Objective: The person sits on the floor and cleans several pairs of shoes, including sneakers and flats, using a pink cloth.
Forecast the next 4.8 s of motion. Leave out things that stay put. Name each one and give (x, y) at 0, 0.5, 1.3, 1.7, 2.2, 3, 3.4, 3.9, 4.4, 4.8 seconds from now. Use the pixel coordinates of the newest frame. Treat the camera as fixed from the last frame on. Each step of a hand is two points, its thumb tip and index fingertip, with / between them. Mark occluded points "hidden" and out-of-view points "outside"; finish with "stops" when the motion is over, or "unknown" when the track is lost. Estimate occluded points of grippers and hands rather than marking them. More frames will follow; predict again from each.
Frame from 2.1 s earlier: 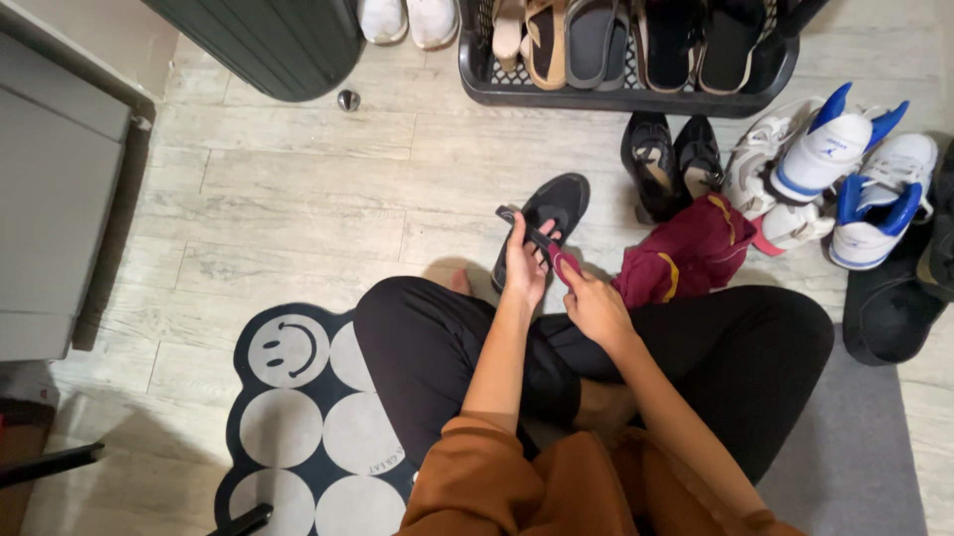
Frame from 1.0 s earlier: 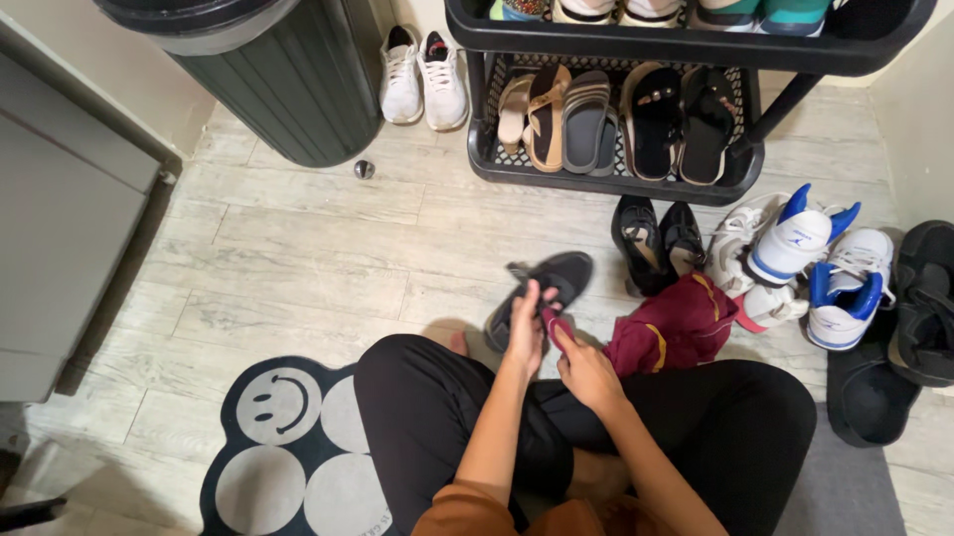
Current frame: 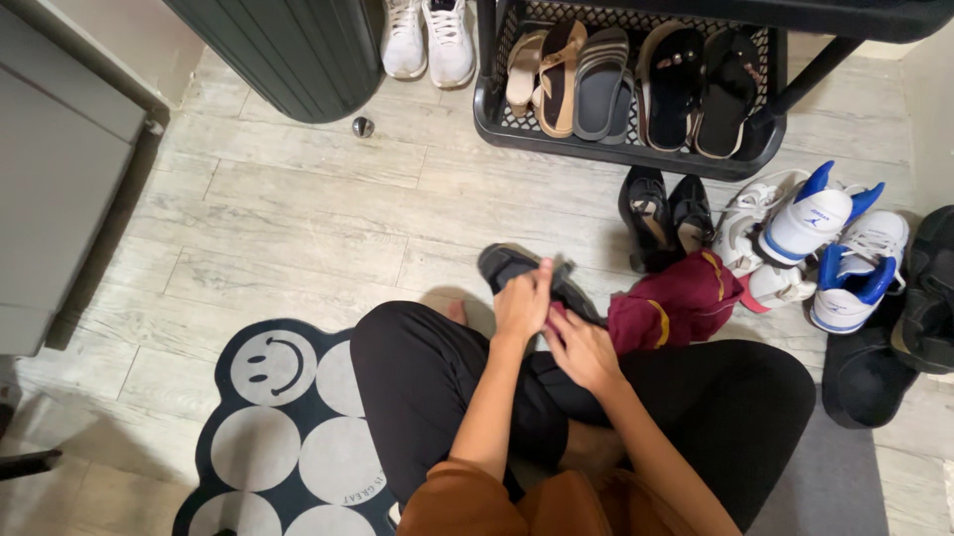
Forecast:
black strap shoe with tan sole stripe: (540, 286) (541, 296) (551, 304) (541, 304) (549, 290) (548, 281) (562, 288) (561, 286) (560, 286) (556, 279)
left hand: (542, 260)/(544, 276) (556, 269)/(559, 289) (556, 266)/(556, 310) (548, 277)/(543, 299) (520, 269)/(540, 279) (536, 276)/(549, 275) (558, 293)/(565, 297) (558, 290)/(564, 292) (551, 279)/(559, 284) (542, 270)/(545, 282)
right hand: (549, 327)/(549, 309) (573, 316)/(576, 293) (592, 309)/(591, 296) (608, 298)/(613, 286) (589, 315)/(596, 282) (593, 308)/(611, 280) (595, 306)/(609, 271) (596, 312)/(606, 273) (607, 308)/(627, 279) (594, 318)/(600, 290)

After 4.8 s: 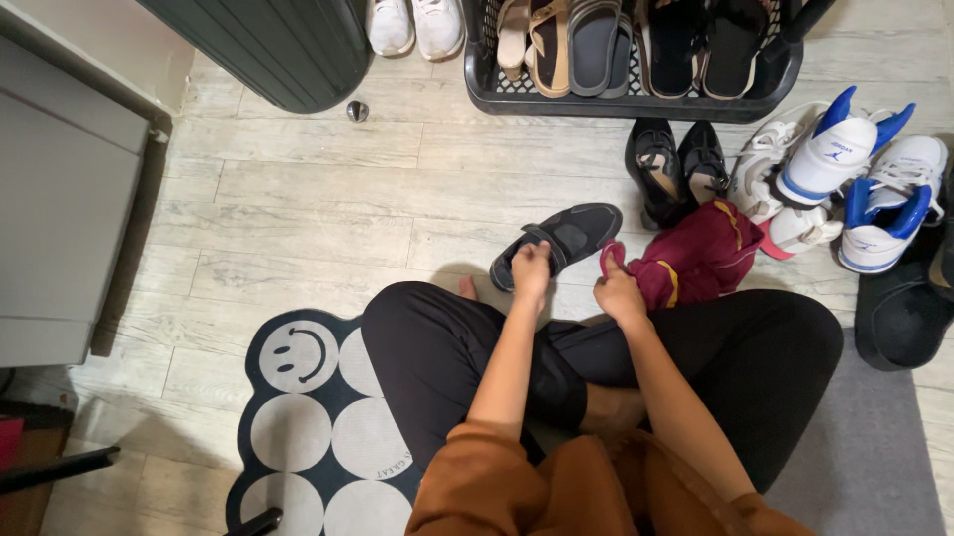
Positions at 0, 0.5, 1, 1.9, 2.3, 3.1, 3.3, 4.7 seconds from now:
black strap shoe with tan sole stripe: (559, 243) (554, 241) (565, 224) (575, 239) (581, 241) stops
left hand: (544, 235)/(548, 247) (531, 281)/(501, 239) (560, 249)/(533, 250) (548, 237)/(539, 245) (539, 236)/(538, 247) (541, 237)/(537, 242) (538, 235)/(537, 242) (506, 244)/(521, 247)
right hand: (601, 280)/(606, 251) (601, 261)/(611, 249) (627, 242)/(625, 235) (613, 259)/(618, 238) (577, 277)/(570, 263) (596, 266)/(591, 246) (585, 274)/(582, 253) (557, 302)/(549, 283)

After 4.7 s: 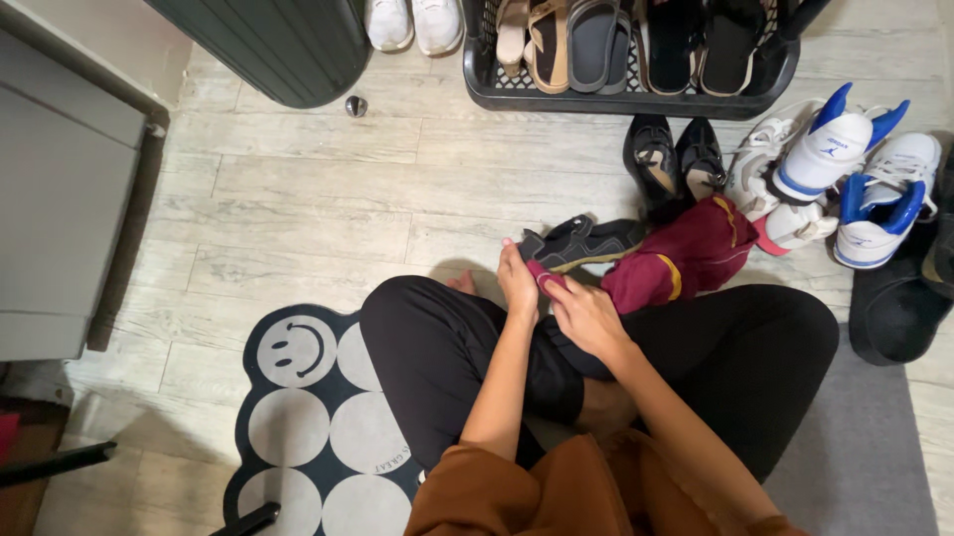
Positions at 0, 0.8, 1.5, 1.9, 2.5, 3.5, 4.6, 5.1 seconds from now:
black strap shoe with tan sole stripe: (581, 244) (573, 233) (585, 235) (578, 233) (566, 221) (563, 226) (567, 231) (560, 236)
left hand: (507, 241)/(521, 244) (531, 231)/(523, 216) (540, 230)/(546, 216) (575, 246)/(545, 215) (567, 262)/(560, 215) (540, 248)/(528, 226) (546, 243)/(548, 247) (521, 248)/(521, 262)
right hand: (557, 300)/(549, 281) (562, 299)/(558, 284) (566, 293)/(565, 280) (581, 274)/(594, 269) (570, 292)/(567, 274) (567, 296)/(569, 279) (570, 301)/(565, 271) (570, 293)/(567, 259)

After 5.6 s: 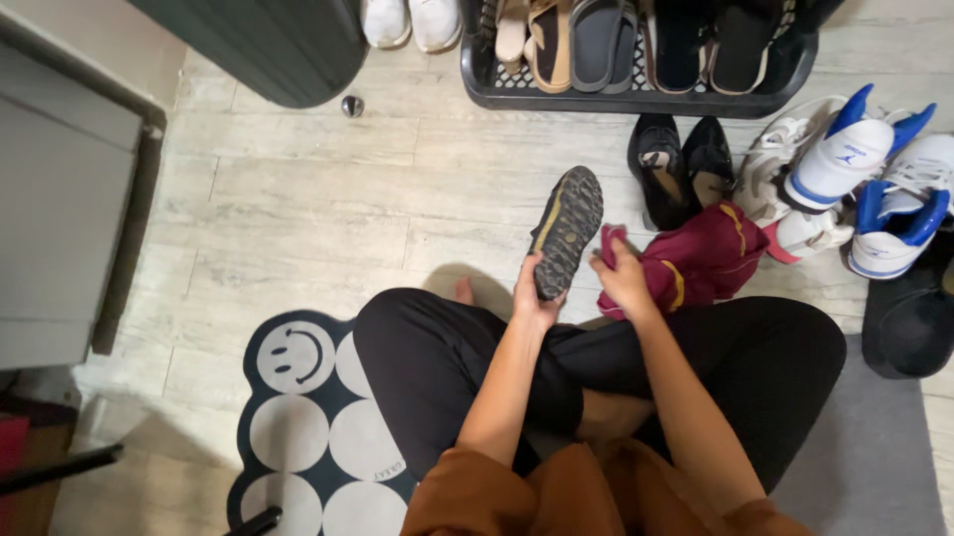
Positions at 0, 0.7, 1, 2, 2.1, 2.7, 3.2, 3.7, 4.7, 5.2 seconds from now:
black strap shoe with tan sole stripe: (566, 232) (596, 229) (587, 230) (713, 9) (718, 8) (685, 22) stops
black strap shoe with tan sole stripe: (950, 271) (950, 271) (950, 271) (950, 271) (950, 271) (950, 271) (950, 271) outside (574, 192) (554, 201)
dark pink cloth with yellow trim: (692, 261) (700, 256) (704, 255) (698, 265) (705, 270) (708, 263) (758, 251) (834, 298) (703, 278) (710, 217)
left hand: (536, 253)/(544, 253) (602, 293)/(560, 255) (611, 287)/(570, 257) (676, 59)/(657, 49) (686, 42)/(666, 34) (671, 104)/(669, 96) (582, 227)/(585, 216) (577, 244)/(584, 235) (572, 222)/(560, 204) (553, 237)/(538, 211)
right hand: (590, 255)/(602, 240) (592, 264)/(593, 254) (606, 258)/(598, 247) (590, 276)/(604, 239) (587, 275)/(605, 240) (596, 265)/(613, 224) (890, 198)/(934, 187) outside (587, 244)/(619, 219) (692, 88)/outside

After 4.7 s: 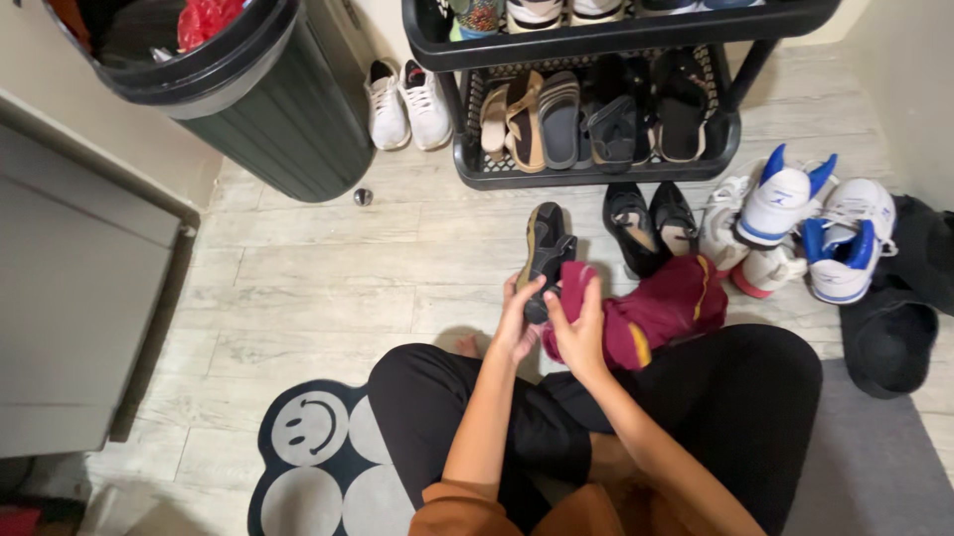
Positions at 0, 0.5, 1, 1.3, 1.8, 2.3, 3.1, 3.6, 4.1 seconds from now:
black strap shoe with tan sole stripe: (546, 259) (531, 269) (544, 266) (553, 271) (562, 288) (563, 289) stops
dark pink cloth with yellow trim: (650, 311) (620, 248) (722, 298) (803, 294) (687, 309) (687, 314) (685, 315) (684, 314) (678, 306)
left hand: (539, 277)/(530, 265) (528, 294)/(514, 275) (535, 289)/(523, 271) (539, 292)/(530, 277) (560, 323)/(535, 289) (555, 326)/(529, 295) (550, 318)/(530, 296) (529, 297)/(526, 297) (523, 291)/(530, 296)
right hand: (552, 293)/(576, 270) (586, 163)/(618, 107) (900, 196)/(917, 200) (913, 190)/(878, 191) (577, 319)/(567, 301) (568, 330)/(556, 316) (586, 306)/(582, 303) (597, 300)/(599, 293) (639, 279)/(632, 258)

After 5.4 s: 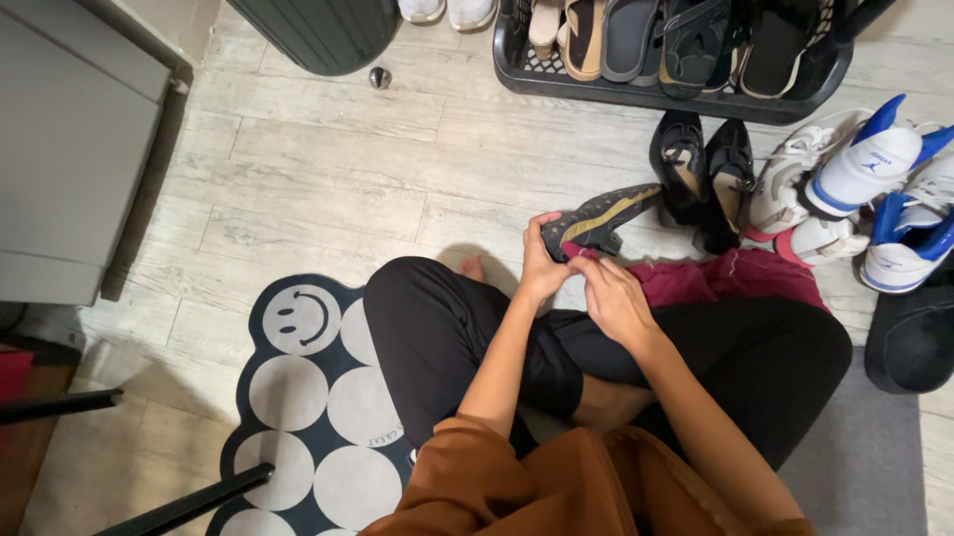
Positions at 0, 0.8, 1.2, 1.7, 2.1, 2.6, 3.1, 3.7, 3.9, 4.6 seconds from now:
black strap shoe with tan sole stripe: (598, 222) (601, 222) (601, 224) (601, 224) (601, 227) (588, 233) (591, 227) (582, 240) stops
left hand: (586, 264)/(556, 215) (584, 266)/(556, 218) (581, 266)/(555, 220) (581, 265)/(554, 221) (579, 265)/(554, 224) (562, 260)/(540, 229) (556, 268)/(538, 235) (547, 268)/(543, 244) (553, 270)/(546, 243) (553, 275)/(548, 242)
right hand: (592, 278)/(576, 260) (596, 275)/(582, 252) (602, 266)/(594, 244) (607, 264)/(596, 245) (610, 265)/(601, 244) (609, 269)/(597, 250) (614, 267)/(605, 246) (603, 271)/(591, 249) (615, 260)/(605, 239) (608, 264)/(596, 247)

